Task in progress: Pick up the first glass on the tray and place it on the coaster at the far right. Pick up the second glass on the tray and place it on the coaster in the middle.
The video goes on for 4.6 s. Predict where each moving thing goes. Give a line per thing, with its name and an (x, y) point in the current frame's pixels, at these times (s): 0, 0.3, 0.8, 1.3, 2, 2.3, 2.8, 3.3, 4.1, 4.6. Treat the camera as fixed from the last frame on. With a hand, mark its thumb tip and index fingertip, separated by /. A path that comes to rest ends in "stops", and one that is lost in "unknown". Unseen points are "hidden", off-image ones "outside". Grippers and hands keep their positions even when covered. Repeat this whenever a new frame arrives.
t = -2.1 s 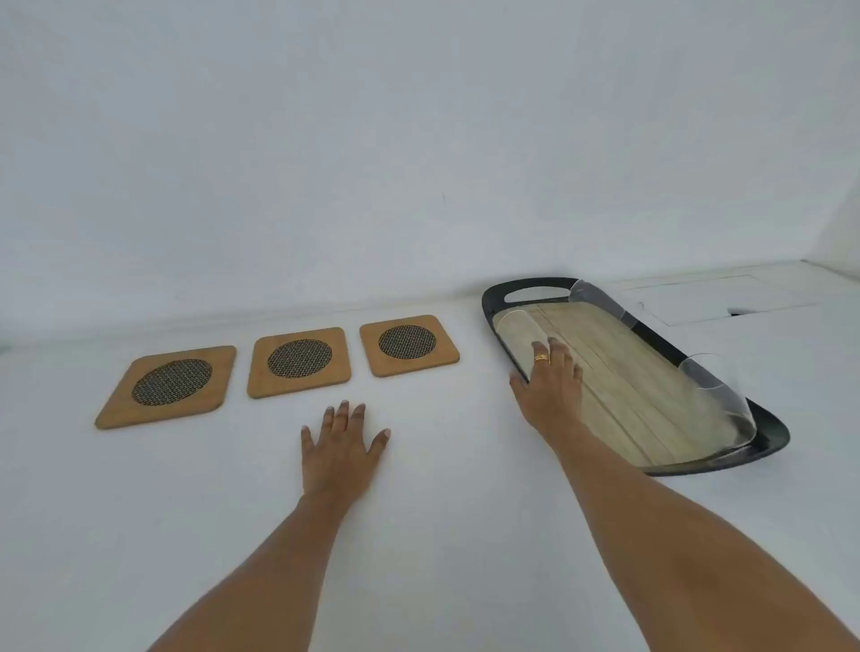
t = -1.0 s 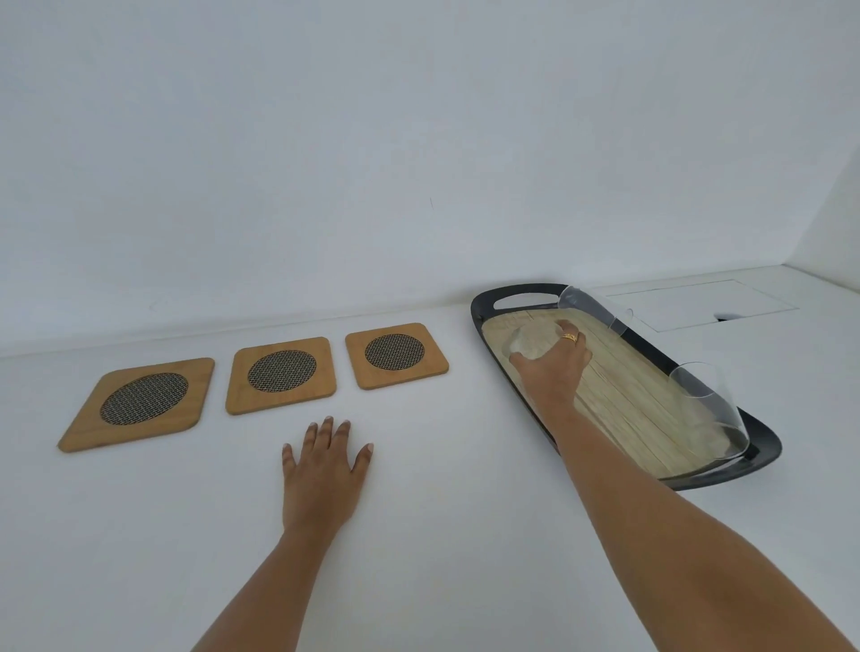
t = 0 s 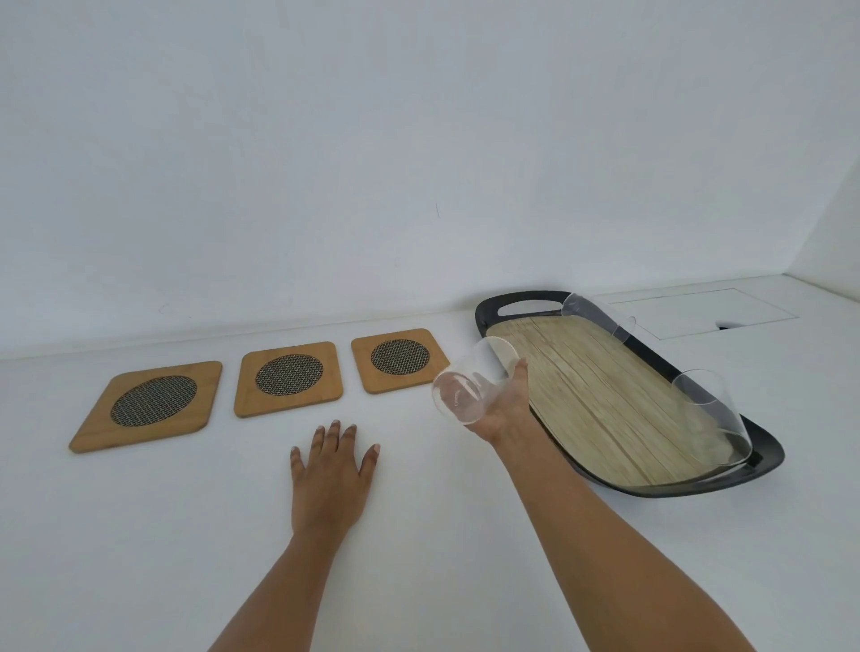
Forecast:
clear drinking glass: (474, 380) (461, 369) (434, 361) (399, 340) (398, 329) (395, 326) (391, 325) (388, 326) (414, 335) (414, 335)
left hand: (371, 445)/(349, 418) (369, 444)/(346, 418) (369, 442)/(345, 420) (371, 442)/(345, 421) (369, 444)/(342, 419) (373, 444)/(346, 419) (373, 445)/(346, 419) (372, 445)/(345, 419) (394, 456)/(368, 424) (404, 474)/(381, 439)
right hand: (517, 350)/(457, 367) (465, 344)/(440, 354) (417, 372)/(426, 363) (404, 340)/(433, 307) (390, 320)/(408, 286) (391, 316)/(409, 286) (385, 315)/(405, 287) (383, 313)/(404, 285) (420, 420)/(435, 388) (452, 441)/(468, 409)

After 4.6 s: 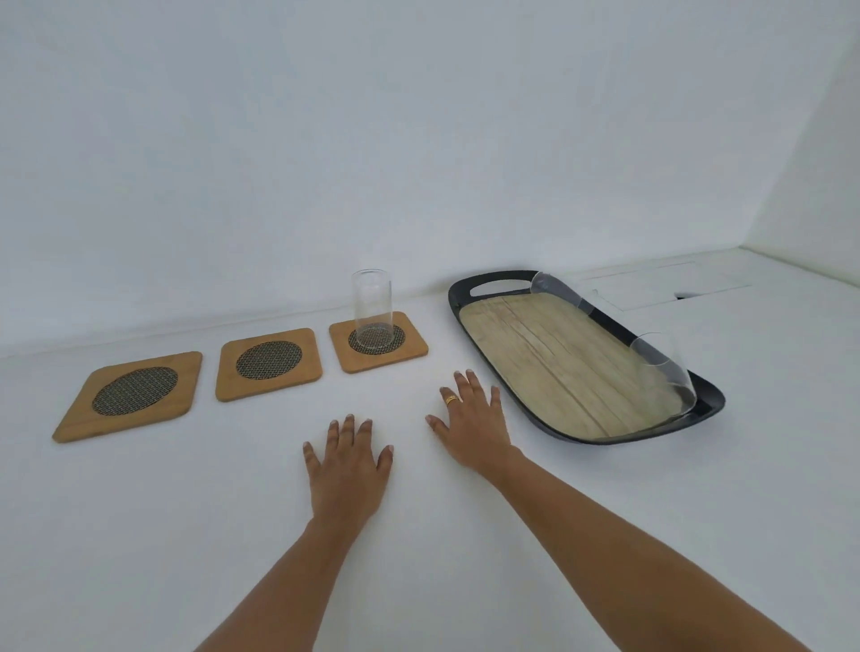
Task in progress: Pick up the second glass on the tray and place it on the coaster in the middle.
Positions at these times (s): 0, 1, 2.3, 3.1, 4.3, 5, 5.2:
clear drinking glass: (662, 375) (661, 371) (633, 396) (569, 347) (352, 354) (299, 367) (274, 351)
left hand: (385, 441)/(363, 412) (445, 441)/(423, 406) (444, 440)/(422, 406) (437, 441)/(413, 410) (190, 466)/(159, 447) stops
right hand: (430, 410)/(445, 381) (630, 378)/(638, 363) (610, 379)/(632, 333) (537, 351)/(574, 304) (333, 350)/(331, 363) (264, 368)/(306, 341) (242, 373)/(274, 307)

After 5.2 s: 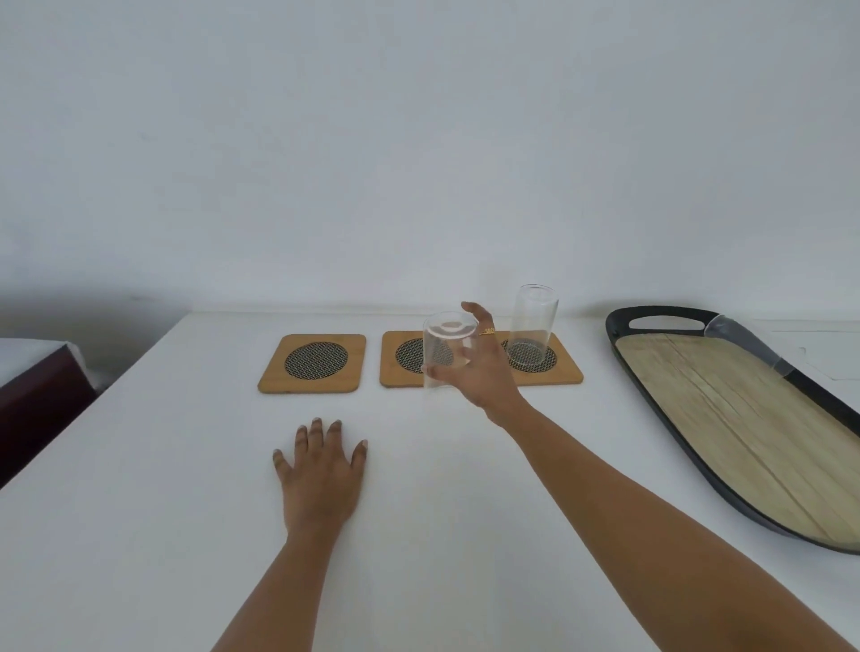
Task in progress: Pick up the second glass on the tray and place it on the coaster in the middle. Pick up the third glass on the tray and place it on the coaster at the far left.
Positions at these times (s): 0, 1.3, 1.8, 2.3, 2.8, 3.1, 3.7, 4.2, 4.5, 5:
clear drinking glass: (449, 352) (425, 324) stops
left hand: (359, 440)/(332, 416) (360, 439)/(334, 415) (360, 439)/(334, 416) (360, 441)/(333, 418) (359, 445)/(334, 421) (378, 467)/(348, 437) (476, 490)/(450, 449) (580, 447)/(552, 415) (588, 424)/(558, 395) (587, 426)/(558, 394)
right hand: (423, 369)/(456, 310) (409, 319)/(428, 282) (408, 318)/(428, 281) (403, 317)/(435, 277) (432, 426)/(455, 390) (456, 449)/(469, 416) (553, 462)/(570, 434) (690, 397)/(709, 374) (729, 382)/(757, 355) (744, 372)/(768, 341)

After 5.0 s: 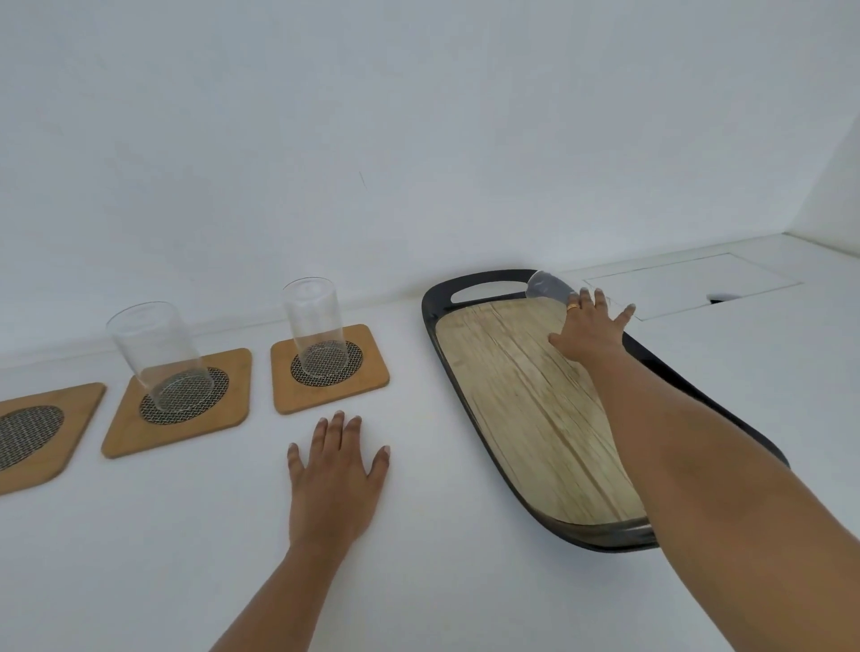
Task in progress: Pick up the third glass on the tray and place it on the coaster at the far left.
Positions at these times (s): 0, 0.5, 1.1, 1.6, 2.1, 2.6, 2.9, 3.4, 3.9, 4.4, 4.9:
clear drinking glass: (560, 294) (550, 312) (518, 338) (524, 350) (522, 350) (501, 347) (469, 367) (391, 392) (249, 412) (160, 409) (78, 390)
left hand: (381, 444)/(352, 408) (380, 444)/(353, 410) (380, 444)/(351, 410) (375, 457)/(351, 420) (364, 479)/(343, 439) (327, 516)/(309, 470) (291, 549)/(275, 497) (201, 612)/(181, 550) outside outside outside
right hand: (555, 333)/(574, 295) (546, 330)/(569, 293) (503, 354)/(546, 322) (534, 391)/(553, 335) (518, 382)/(558, 337) (493, 356)/(549, 331) (456, 361)/(504, 336) (400, 390)/(381, 398) (120, 452)/(140, 459) outside/(48, 453) outside

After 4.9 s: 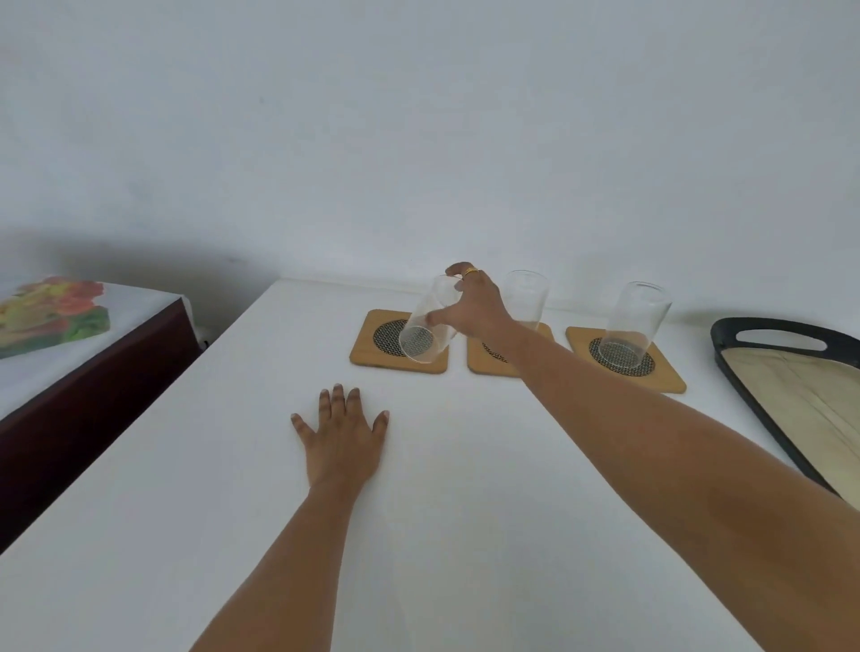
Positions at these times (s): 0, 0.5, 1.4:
clear drinking glass: (433, 319) (409, 303) (404, 307)
right hand: (423, 317)/(447, 275) (393, 293)/(419, 259) (385, 294)/(407, 262)

